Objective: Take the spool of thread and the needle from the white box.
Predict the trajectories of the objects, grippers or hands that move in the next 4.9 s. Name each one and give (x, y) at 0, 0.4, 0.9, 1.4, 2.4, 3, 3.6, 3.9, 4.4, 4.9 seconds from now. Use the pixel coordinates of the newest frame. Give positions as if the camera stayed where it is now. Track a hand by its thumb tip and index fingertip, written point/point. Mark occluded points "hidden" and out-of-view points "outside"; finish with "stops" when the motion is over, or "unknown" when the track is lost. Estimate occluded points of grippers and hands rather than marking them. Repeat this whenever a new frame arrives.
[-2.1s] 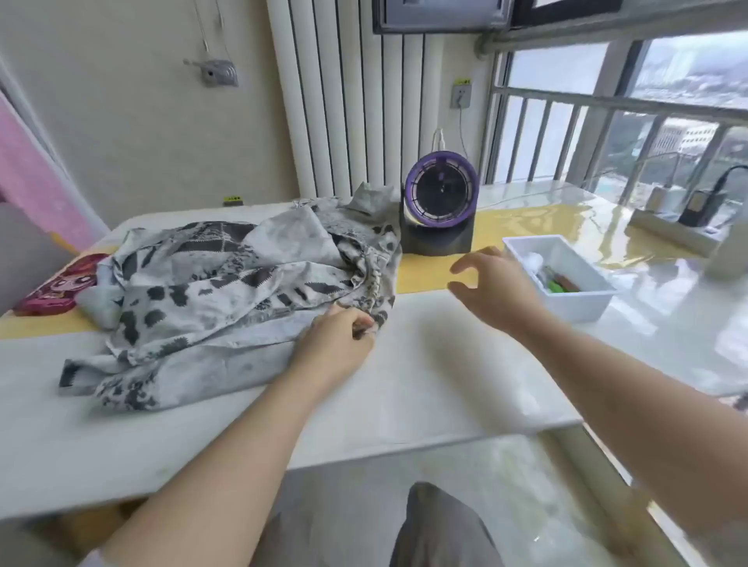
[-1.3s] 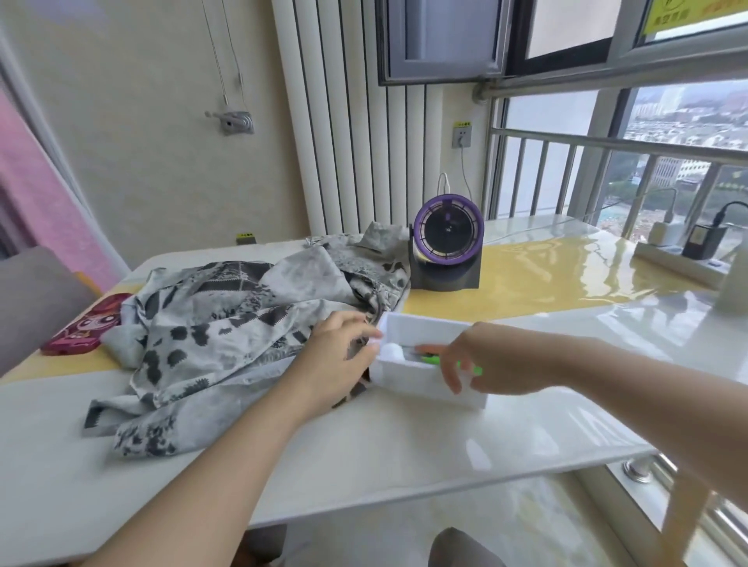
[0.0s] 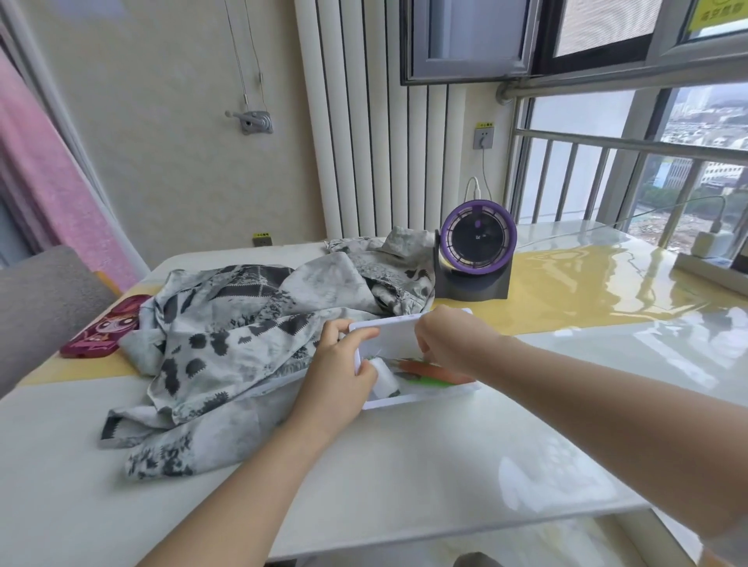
white plastic box: (411, 361) (417, 381) (419, 378) (421, 380) (524, 356) (541, 343) stops
spool of white thread: (382, 378) (382, 378) (382, 378) (382, 378) (498, 315) (428, 340) (367, 368) (374, 367) (403, 348) (430, 325)
sewing needle: hidden hidden hidden (375, 324) hidden hidden hidden (347, 348) (319, 321) (236, 296)
left hand: (362, 357)/(376, 325) (369, 363)/(380, 334) (365, 348)/(372, 327) (381, 327)/(386, 330) (461, 326)/(478, 337) (382, 326)/(396, 326) (347, 357)/(357, 349) (358, 349)/(366, 351) (326, 319)/(331, 321) (253, 297)/(261, 297)
right hand: (417, 353)/(442, 350) (440, 363)/(437, 362) (421, 338)/(430, 345) (366, 310)/(371, 320) (480, 322)/(482, 285) (414, 352)/(412, 311) (365, 376)/(355, 335) (369, 374)/(360, 331) (394, 327)/(387, 328) (407, 331)/(407, 314)

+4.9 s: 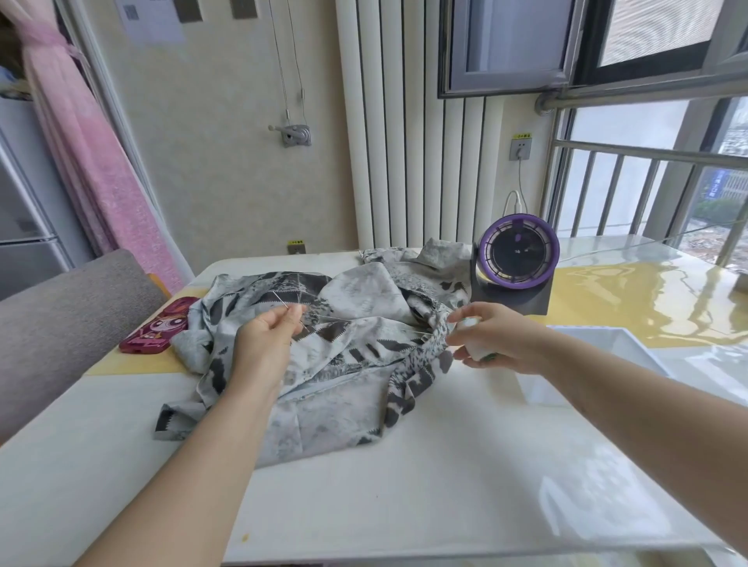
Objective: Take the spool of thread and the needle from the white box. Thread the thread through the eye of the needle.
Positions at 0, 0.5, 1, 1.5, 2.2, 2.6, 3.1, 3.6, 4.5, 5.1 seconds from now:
spool of white thread: (473, 339) (492, 365) (513, 405) (513, 405) (513, 405) (513, 405) hidden hidden hidden hidden
sewing needle: (282, 302) (213, 303) (298, 294) hidden hidden hidden hidden (374, 306) (400, 330) (399, 328)
left hand: (297, 304)/(304, 303) (220, 293)/(225, 292) (313, 297)/(320, 299) (371, 316)/(377, 321) (370, 314)/(380, 316) (363, 319)/(365, 313) (374, 327)/(372, 318) (378, 311)/(380, 312) (403, 334)/(407, 331) (402, 333)/(405, 330)
right hand: (445, 343)/(445, 326) (463, 344)/(458, 331) (458, 342)/(441, 336) (384, 323)/(378, 315) (368, 331)/(372, 328) (383, 329)/(391, 330) (377, 317)/(381, 320) (391, 301)/(395, 307) (404, 325)/(404, 332) (406, 321)/(407, 327)

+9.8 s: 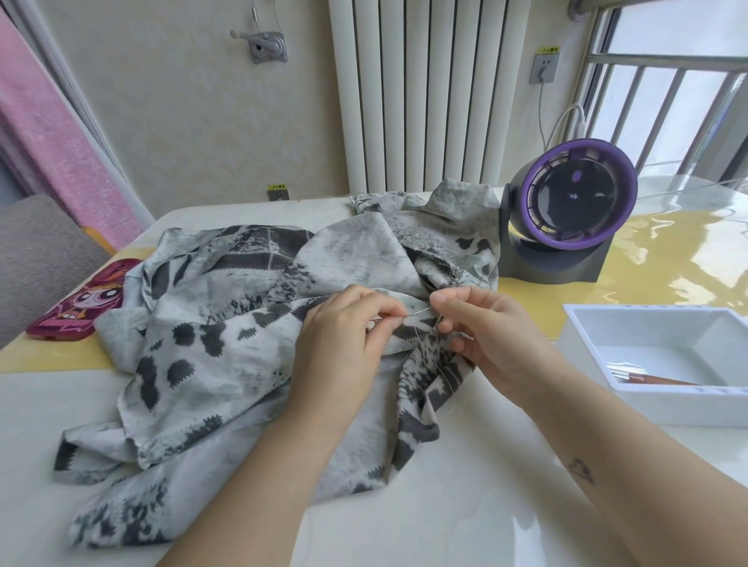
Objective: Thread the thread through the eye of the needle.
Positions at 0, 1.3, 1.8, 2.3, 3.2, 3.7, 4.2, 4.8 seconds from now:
spool of white thread: hidden hidden hidden (464, 398) (474, 419) (463, 345) (493, 329) (516, 330)
sewing needle: (407, 316) hidden (282, 321) (223, 348) hidden hidden hidden hidden
left hand: (401, 313)/(404, 310) (243, 322)/(239, 322) (266, 285)/(265, 281) (213, 308)/(206, 304) (198, 379)/(211, 366) (428, 381)/(431, 369) (306, 328)/(329, 337) (221, 310)/(247, 315)
right hand: (427, 298)/(433, 305) (392, 473)/(392, 478) (478, 331)/(480, 334) (440, 274)/(436, 289) (445, 410)/(456, 400) (435, 347)/(472, 341) (470, 322)/(460, 317) (461, 331)/(456, 316)

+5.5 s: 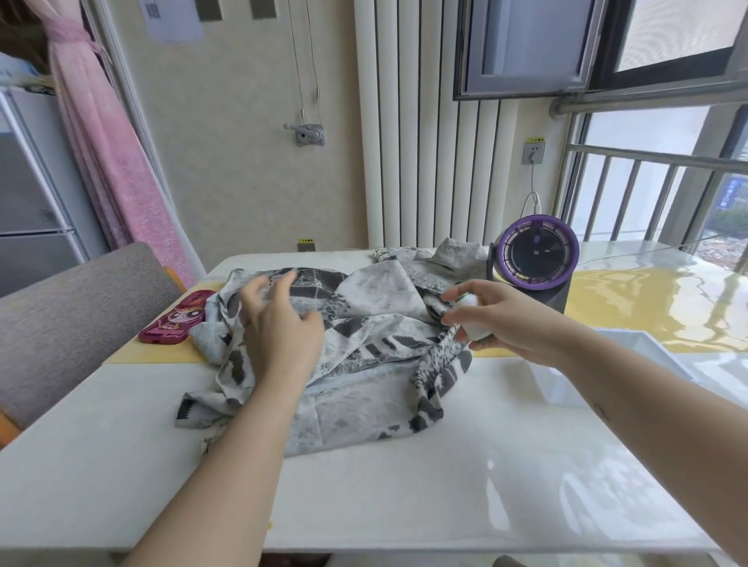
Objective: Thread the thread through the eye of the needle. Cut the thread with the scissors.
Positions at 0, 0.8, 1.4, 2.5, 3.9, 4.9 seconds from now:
spool of white thread: (471, 318) (495, 318) (488, 325) (507, 353) (545, 344) (545, 344)
green thread snips: hidden hidden hidden hidden (577, 374) (605, 376)
left hand: (304, 309)/(293, 269) (382, 302)/(392, 330) (314, 308)/(329, 331) (467, 347)/(474, 364) (471, 323)/(489, 333) (472, 320)/(490, 330)
right hand: (443, 318)/(439, 303) (465, 322)/(463, 310) (470, 340)/(475, 323) (487, 371)/(491, 345) (593, 362)/(593, 355) (591, 380)/(595, 378)

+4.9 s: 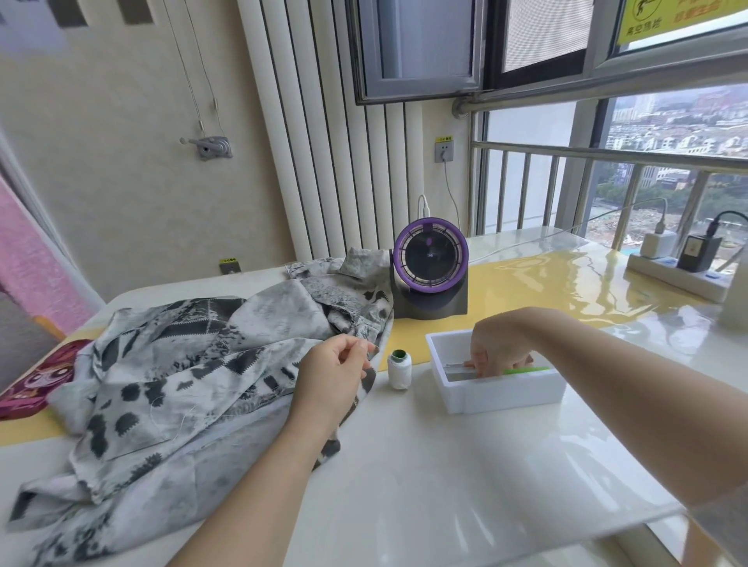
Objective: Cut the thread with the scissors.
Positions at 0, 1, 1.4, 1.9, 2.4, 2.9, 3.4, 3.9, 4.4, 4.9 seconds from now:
white plastic box: (498, 373) (498, 373) (498, 373) (498, 373) (498, 373) (492, 380) (496, 331) (501, 319) (489, 329) (489, 329)
spool of white thread: (400, 369) (400, 369) (400, 369) (400, 369) (400, 369) (400, 369) (422, 378) (427, 347) stops
green thread snips: (497, 372) (415, 338) (394, 339) (391, 329) (396, 333) (425, 361) (437, 335) (443, 313) (460, 384) (496, 390)
left hand: (359, 339)/(376, 347) (337, 324)/(353, 334) (339, 322)/(355, 331) (327, 334)/(343, 342) (326, 367)/(331, 357) (342, 366)/(348, 355) (441, 386)/(427, 352) (440, 357)/(424, 326) (337, 365)/(346, 350) (263, 388)/(274, 370)
right hand: (485, 378)/(488, 376) (405, 344)/(401, 325) (387, 342)/(395, 325) (376, 335)/(390, 317) (397, 351)/(402, 331) (428, 401)/(428, 356) (438, 353)/(433, 323) (426, 321)/(436, 301) (443, 387)/(454, 362) (361, 405)/(348, 410)

